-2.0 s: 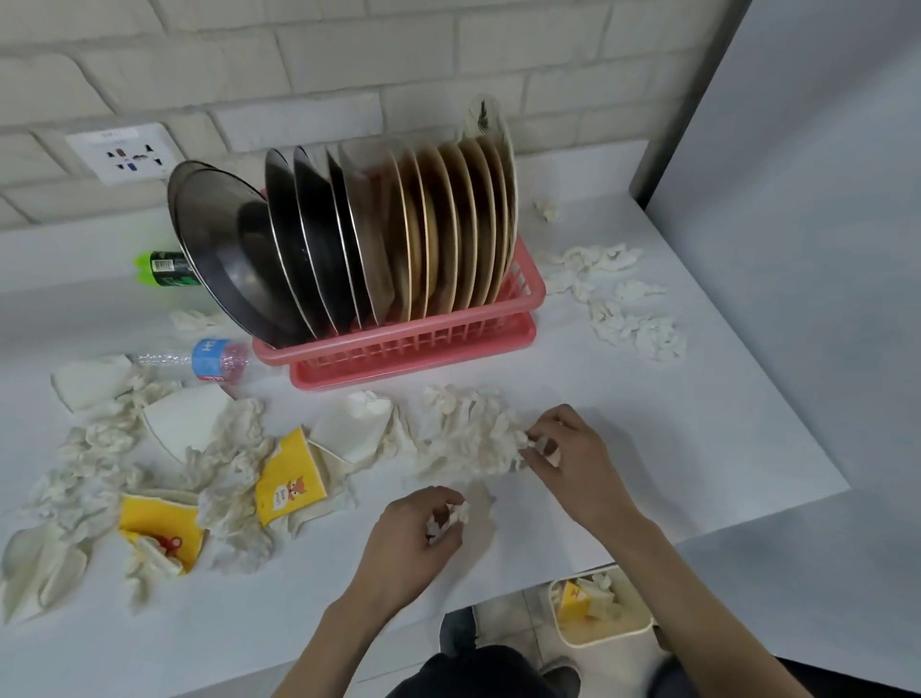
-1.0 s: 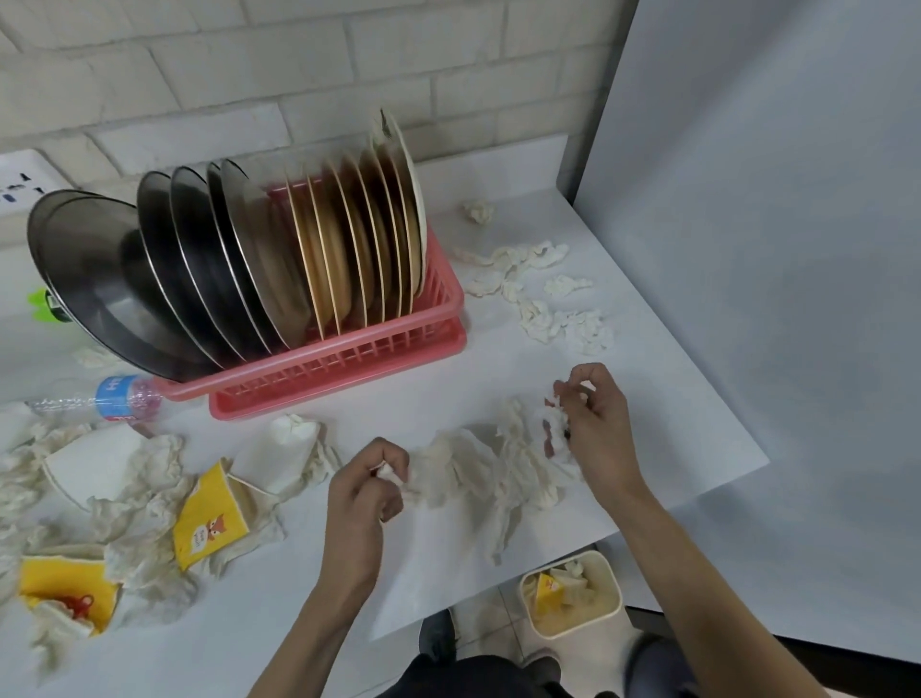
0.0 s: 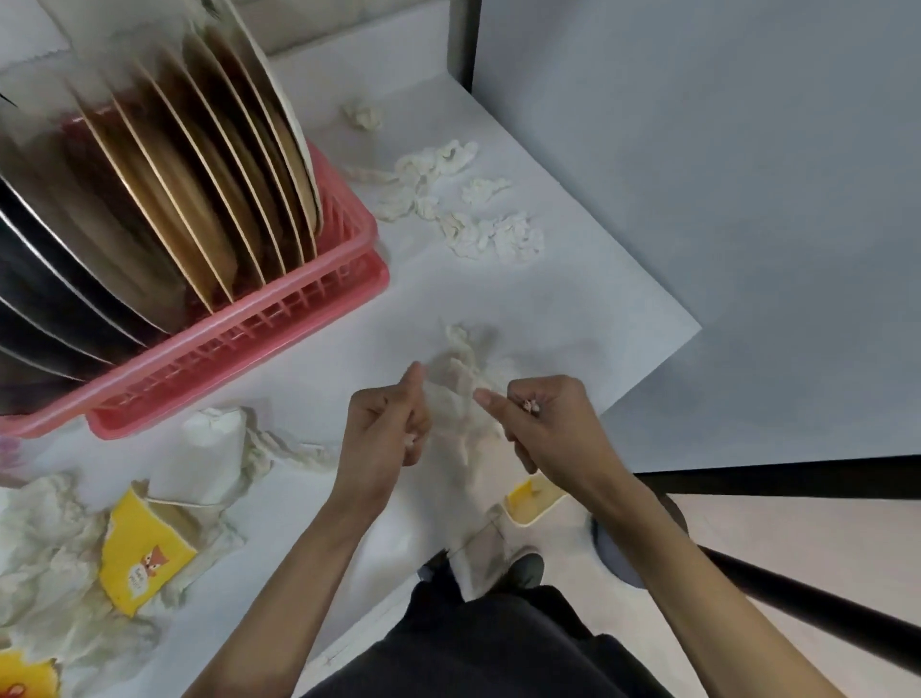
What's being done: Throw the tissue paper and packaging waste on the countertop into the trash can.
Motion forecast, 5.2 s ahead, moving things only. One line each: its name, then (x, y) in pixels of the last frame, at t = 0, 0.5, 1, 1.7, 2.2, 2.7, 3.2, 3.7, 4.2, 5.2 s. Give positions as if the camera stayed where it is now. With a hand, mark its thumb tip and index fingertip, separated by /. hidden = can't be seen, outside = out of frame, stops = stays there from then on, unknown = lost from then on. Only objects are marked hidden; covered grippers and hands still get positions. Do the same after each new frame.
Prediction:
small white tissue piece: (410, 439) hidden hidden (563, 503) hidden hidden hidden hidden hidden hidden
crumpled white tissue piece: (531, 407) (669, 509) (632, 528) (608, 540) (564, 528) (546, 498) hidden hidden hidden hidden
left hand: (420, 362)/(397, 433) (623, 457)/(585, 513) (698, 560)/(665, 606) (568, 507)/(567, 513) (524, 498)/(524, 501) (511, 511)/(509, 472) (513, 515)/(508, 470) (512, 510)/(515, 476) (560, 520)/(555, 483) (561, 499)/(576, 474)
right hand: (481, 390)/(533, 435) (628, 479)/(676, 536) (697, 566)/(738, 634) (594, 528)/(605, 550) (558, 518)/(558, 532) (544, 503)/(542, 493) (510, 498)/(519, 478) (547, 516)/(548, 498) (590, 540)/(588, 512) (619, 494)/(604, 451)

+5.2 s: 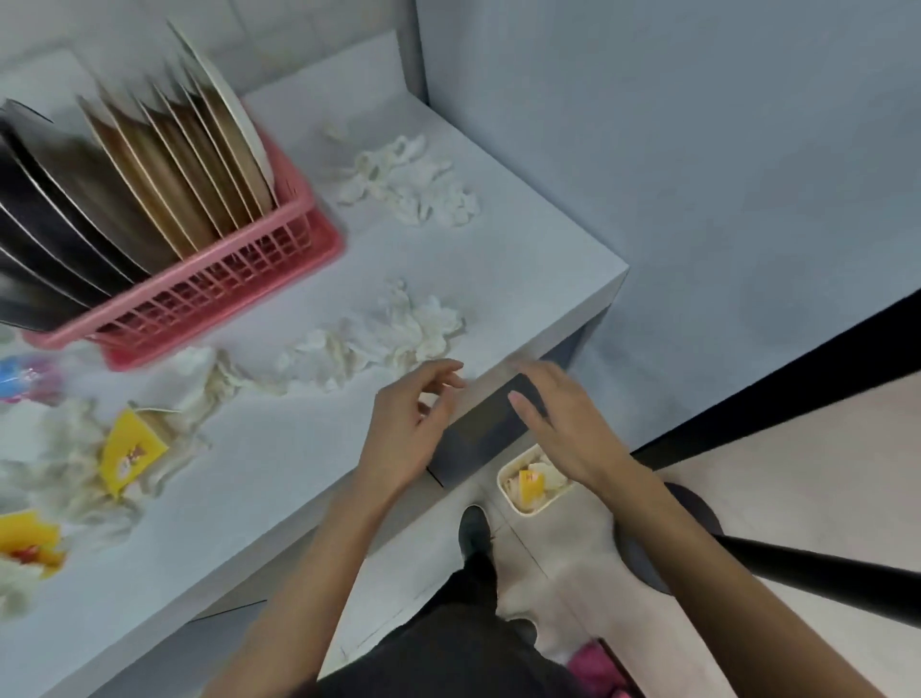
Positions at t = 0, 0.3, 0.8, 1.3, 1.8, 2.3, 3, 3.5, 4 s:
small crumpled white tissue: (409, 206) (409, 206) (415, 202) (388, 209) (374, 214) (374, 213) (396, 204) (411, 198) (462, 220)
crumpled white tissue ball: (455, 204) (455, 204) (455, 204) (455, 204) (451, 212) (453, 232) (471, 209) hidden hidden
left hand: (450, 387)/(463, 366) (393, 294)/(411, 279) (415, 222)/(409, 182) (392, 210)/(388, 210) (375, 226)/(387, 216) (387, 198)/(401, 227) (409, 172)/(398, 225) (438, 183)/(415, 222) (472, 209)/(475, 234)
right hand: (514, 391)/(509, 362) (493, 300)/(495, 285) (483, 260)/(491, 250) (473, 222)/(477, 212) (452, 224)/(446, 177) (451, 229)/(461, 229) (454, 203)/(476, 226) (457, 190)/(490, 220) (520, 232)/(534, 274)

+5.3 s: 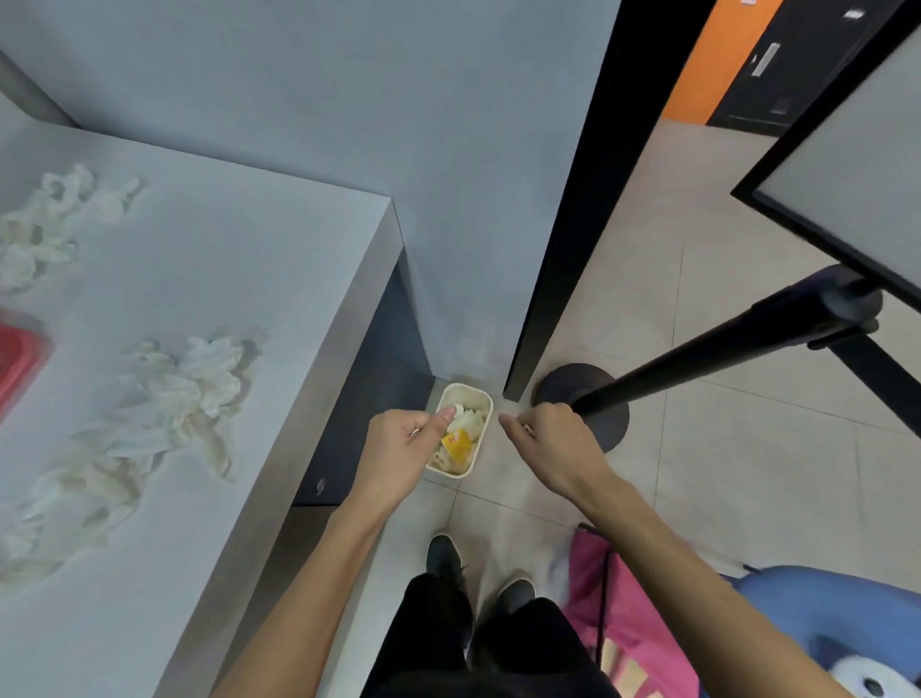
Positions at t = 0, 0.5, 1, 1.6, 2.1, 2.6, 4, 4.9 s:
left hand: (451, 411)/(435, 469) (450, 412)/(452, 420) (464, 416)/(467, 412) (434, 420)/(437, 397) (429, 423)/(438, 406) (448, 411)/(453, 401) (369, 563)/(370, 523) (45, 280)/(50, 265)
right hand: (503, 413)/(542, 447) (481, 403)/(485, 416) (475, 408)/(473, 412) (463, 413)/(461, 414) (464, 430)/(463, 427) (471, 409)/(464, 411) (445, 557)/(429, 537) (132, 288)/(140, 281)

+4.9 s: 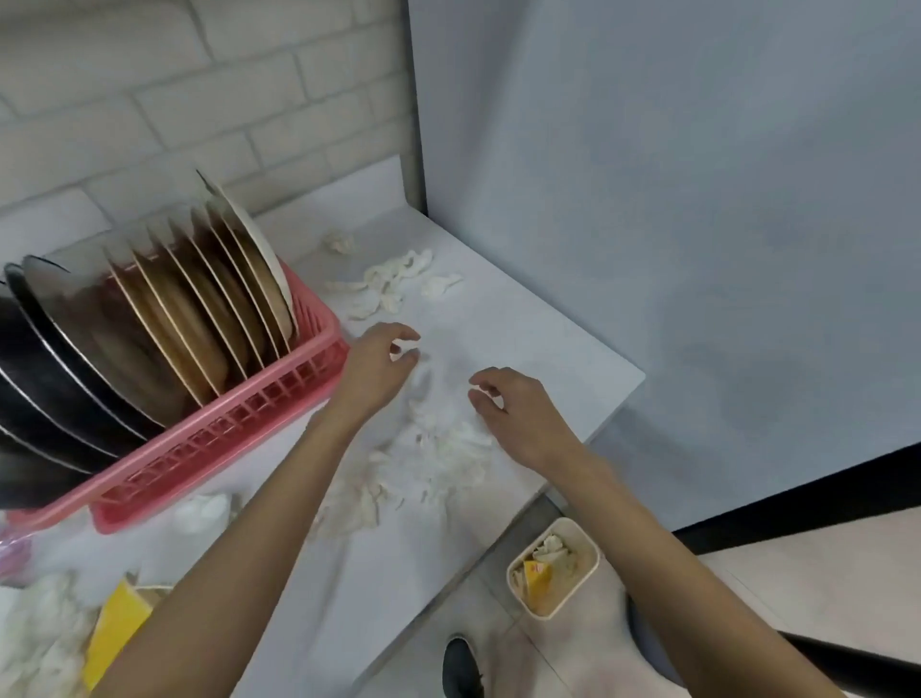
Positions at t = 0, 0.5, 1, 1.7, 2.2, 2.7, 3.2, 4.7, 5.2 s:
small white tissue scrap: (363, 308) (359, 312) (374, 330) (398, 360) (417, 332) hidden hidden (539, 574) hidden
small white tissue scrap: (440, 285) (440, 285) (439, 286) (455, 324) hidden hidden hidden hidden (567, 564)
left hand: (415, 349)/(419, 338) (408, 331)/(401, 312) (403, 342)/(418, 342) (405, 357)/(417, 361) (431, 327)/(436, 337) (539, 361)/(514, 362) (638, 578)/(622, 610) (543, 587)/(546, 568) (530, 598)/(539, 594)
right hand: (475, 389)/(471, 378) (489, 370)/(484, 363) (460, 312)/(447, 299) (457, 321)/(456, 317) (462, 311)/(493, 329) (566, 347)/(607, 374) (656, 599)/(699, 673) (580, 585)/(575, 598) (564, 570)/(559, 562)

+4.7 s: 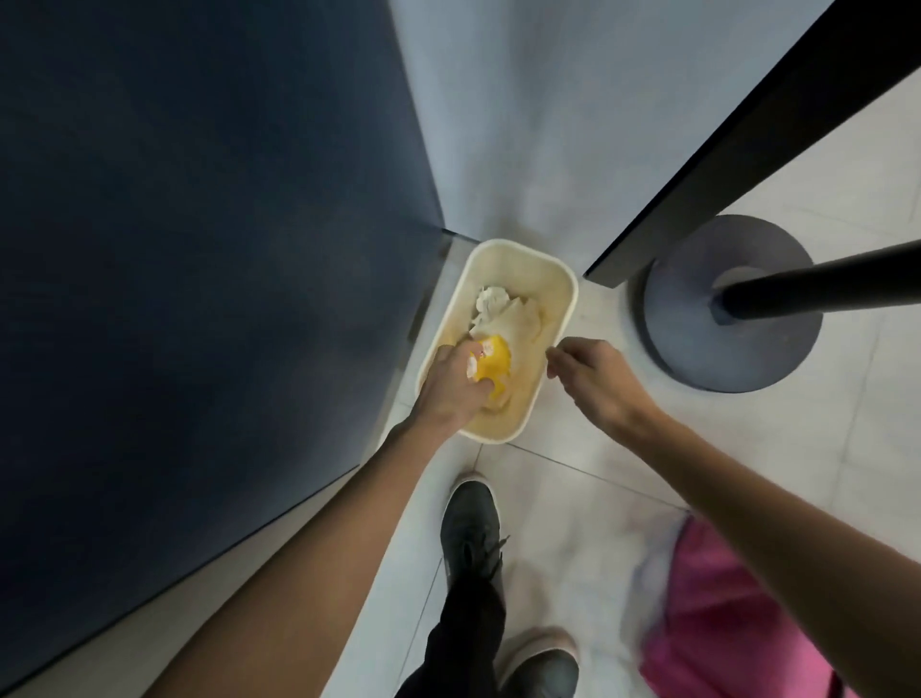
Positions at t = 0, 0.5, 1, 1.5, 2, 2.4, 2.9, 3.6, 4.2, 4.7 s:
left hand: (489, 384)/(485, 348) (471, 416)/(486, 401) (454, 417)/(476, 409) (480, 428)/(501, 439) unknown
right hand: (555, 349)/(551, 379) (514, 336)/(500, 326) (507, 356)/(500, 370) (575, 406)/(562, 440) unknown

